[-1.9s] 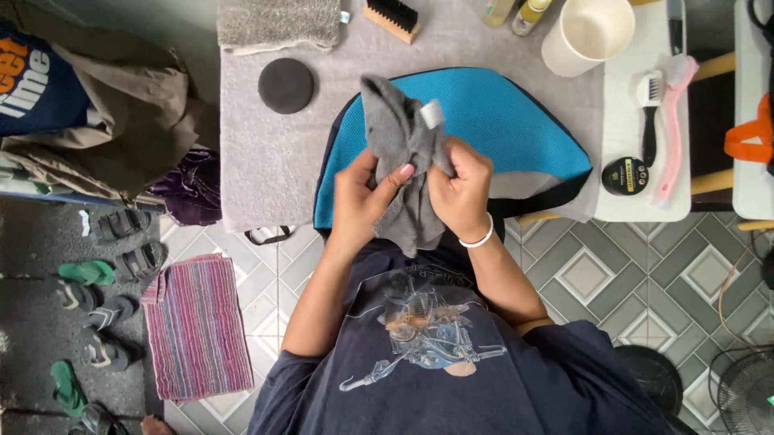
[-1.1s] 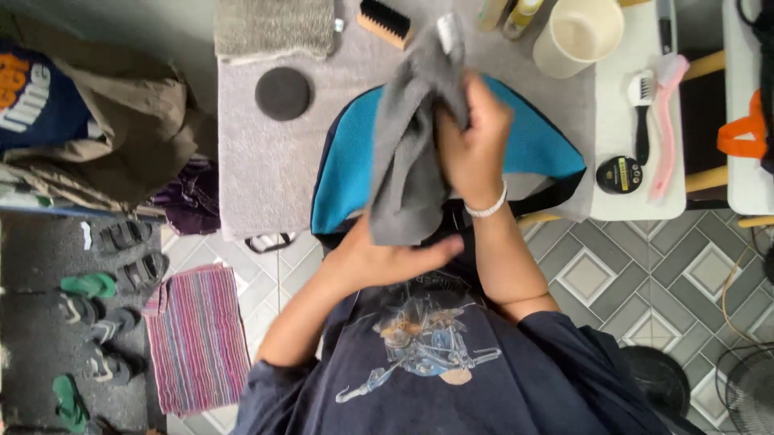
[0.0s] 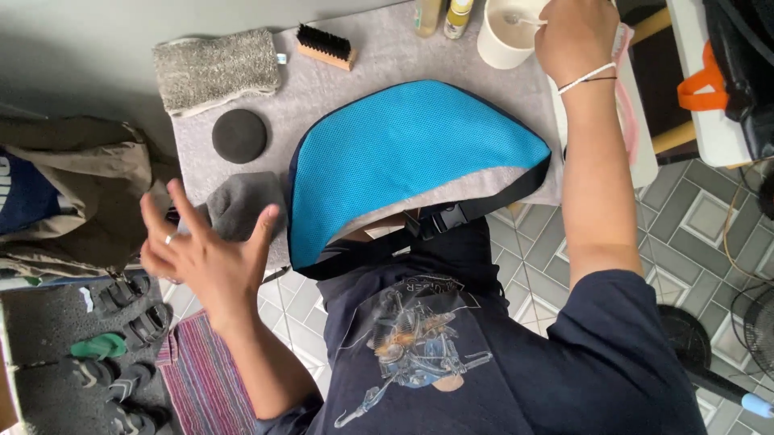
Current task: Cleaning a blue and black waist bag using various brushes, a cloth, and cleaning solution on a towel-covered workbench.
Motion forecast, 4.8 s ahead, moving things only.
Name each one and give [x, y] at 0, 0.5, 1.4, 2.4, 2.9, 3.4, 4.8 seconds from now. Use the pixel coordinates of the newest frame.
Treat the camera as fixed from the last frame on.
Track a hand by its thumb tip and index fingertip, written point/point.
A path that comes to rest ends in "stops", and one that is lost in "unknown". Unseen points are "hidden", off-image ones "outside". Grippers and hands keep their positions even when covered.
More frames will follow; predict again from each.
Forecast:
clear blue toothbrush: [530, 21] [424, 95] [348, 133] [337, 151] [325, 154] [315, 172] [342, 138]
blue and black waist bag: [411, 147] [378, 157] [394, 151] [392, 153] stops
left hand: [273, 209]/[179, 183] [272, 137]/[308, 133] [290, 160]/[303, 137] [290, 160]/[303, 135] [289, 159]/[306, 134] [285, 153]/[304, 132] [285, 160]/[304, 136]
right hand: [551, 21]/[546, 19] [449, 114]/[433, 101] [365, 158]/[351, 143] [363, 163]/[349, 152] [350, 178]/[333, 167] [349, 176]/[328, 168] [371, 148]/[354, 139]

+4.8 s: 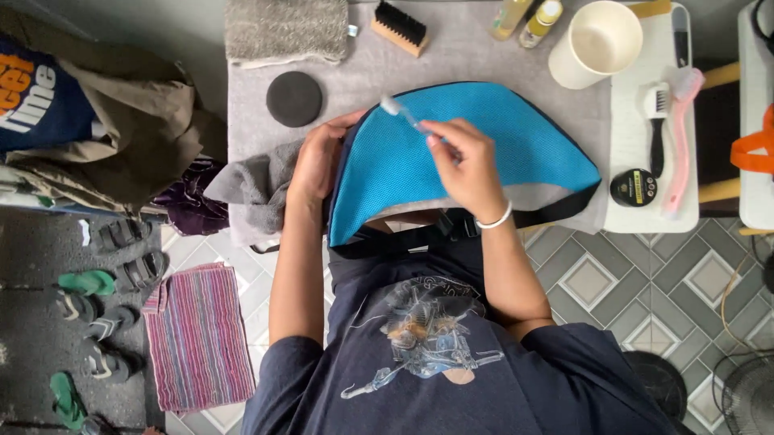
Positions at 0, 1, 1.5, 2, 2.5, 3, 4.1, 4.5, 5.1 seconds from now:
clear blue toothbrush: [412, 120] [380, 145] [606, 44] [610, 49] [408, 124] [414, 120] [412, 131] [423, 127] [422, 139]
left hand: [340, 131]/[363, 111] [336, 128]/[361, 112] [341, 124]/[369, 111] [342, 123]/[370, 112] [344, 127]/[365, 111] [346, 129]/[365, 110] [350, 133]/[367, 112] [350, 133]/[364, 112] [317, 272]/[331, 266]
right hand: [438, 135]/[425, 123] [405, 161]/[390, 153] [615, 73]/[607, 57] [623, 69]/[612, 59] [425, 147]/[417, 130] [421, 144]/[417, 134] [431, 147]/[424, 140] [437, 147]/[430, 137] [436, 158]/[429, 146]

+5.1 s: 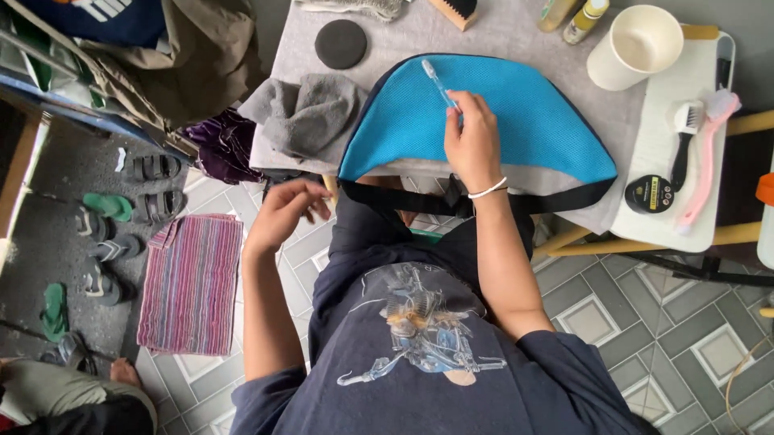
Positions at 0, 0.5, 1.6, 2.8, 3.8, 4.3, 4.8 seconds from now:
clear blue toothbrush: [441, 88] [439, 93] [658, 42] [435, 77] [429, 80] [411, 91] [448, 79]
blue and black waist bag: [472, 123] [472, 123] [472, 123] [488, 126] [487, 119] stops
left hand: [314, 195]/[329, 195] [341, 171]/[341, 173] [327, 158]/[331, 167] [382, 78]/[395, 75] stops
right hand: [451, 110]/[447, 96] [449, 111]/[443, 100] [663, 65]/[662, 47] [452, 102]/[446, 84] [437, 104]/[429, 94] [431, 105]/[421, 96] [454, 98]/[450, 89]

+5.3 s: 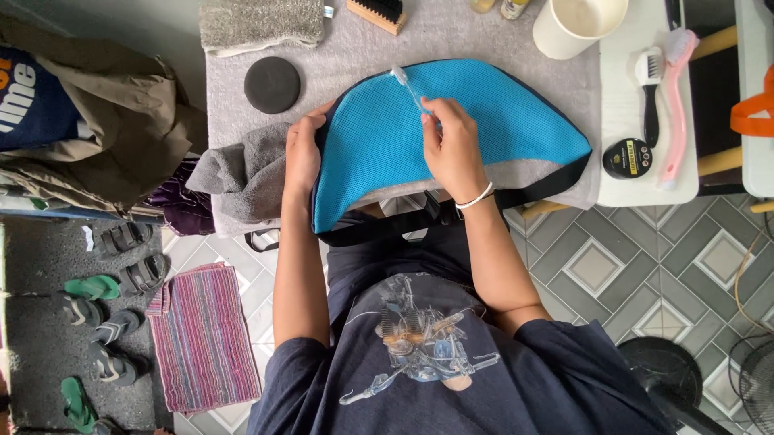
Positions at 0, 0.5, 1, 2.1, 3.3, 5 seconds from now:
clear blue toothbrush: [415, 95] [426, 96] [595, 23] [453, 97] [468, 98] [632, 33]
blue and black waist bag: [447, 129] [445, 130] [464, 133] [472, 130] [461, 135] [461, 135]
round black sponge pad: [272, 85] [272, 85] [272, 85] [272, 85] [409, 72] [283, 219]
left hand: [323, 117]/[342, 102] [323, 119]/[341, 103] [349, 122]/[362, 128] [389, 110]/[368, 138] [400, 94]/[424, 68] [252, 221]/[273, 200]
right hand: [421, 118]/[416, 111] [444, 111]/[439, 102] [614, 35]/[603, 31] [450, 128]/[445, 120] [468, 123]/[464, 111] unknown

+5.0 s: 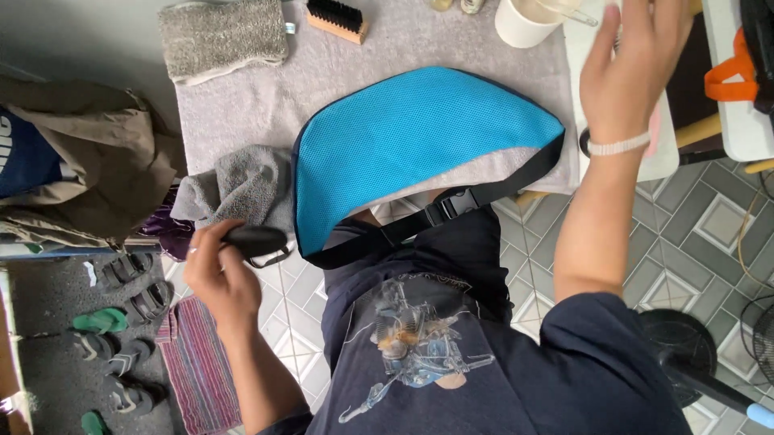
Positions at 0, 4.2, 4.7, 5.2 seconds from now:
blue and black waist bag: [417, 135] [393, 139] [399, 139] [401, 138]
round black sponge pad: [255, 239] [240, 189] stops
left hand: [223, 246]/[242, 222] [203, 105]/[204, 119] [253, 149]/[215, 91] [242, 108]/[236, 105]

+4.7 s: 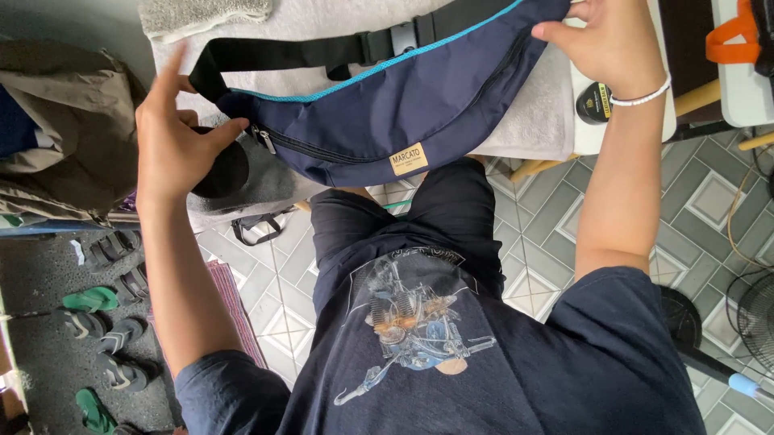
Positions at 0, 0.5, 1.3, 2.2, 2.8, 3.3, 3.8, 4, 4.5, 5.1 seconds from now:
blue and black waist bag: [393, 109] [395, 106] [399, 104] [399, 104] [389, 125] [389, 120] [400, 119] [393, 120] stops
round black sponge pad: [223, 167] [223, 167] [390, 163] [389, 120] [403, 98] [433, 116] [362, 127] [437, 120] [460, 109] [161, 98]
left hand: [236, 117]/[191, 50] [223, 71]/[215, 67] [378, 145]/[377, 145] [367, 130]/[364, 130] [375, 148]/[335, 109] [380, 159]/[337, 111] [375, 152]/[307, 98] [374, 152]/[317, 98] [370, 164]/[323, 116] [176, 83]/[127, 55]
right hand: [539, 25]/[546, 1] [561, 11]/outside [395, 180]/[401, 152] [378, 152]/[393, 88] [434, 114]/[419, 86] [449, 134]/[434, 120] [369, 133]/[341, 124] [452, 125]/[412, 121] [446, 107]/[457, 74] outside

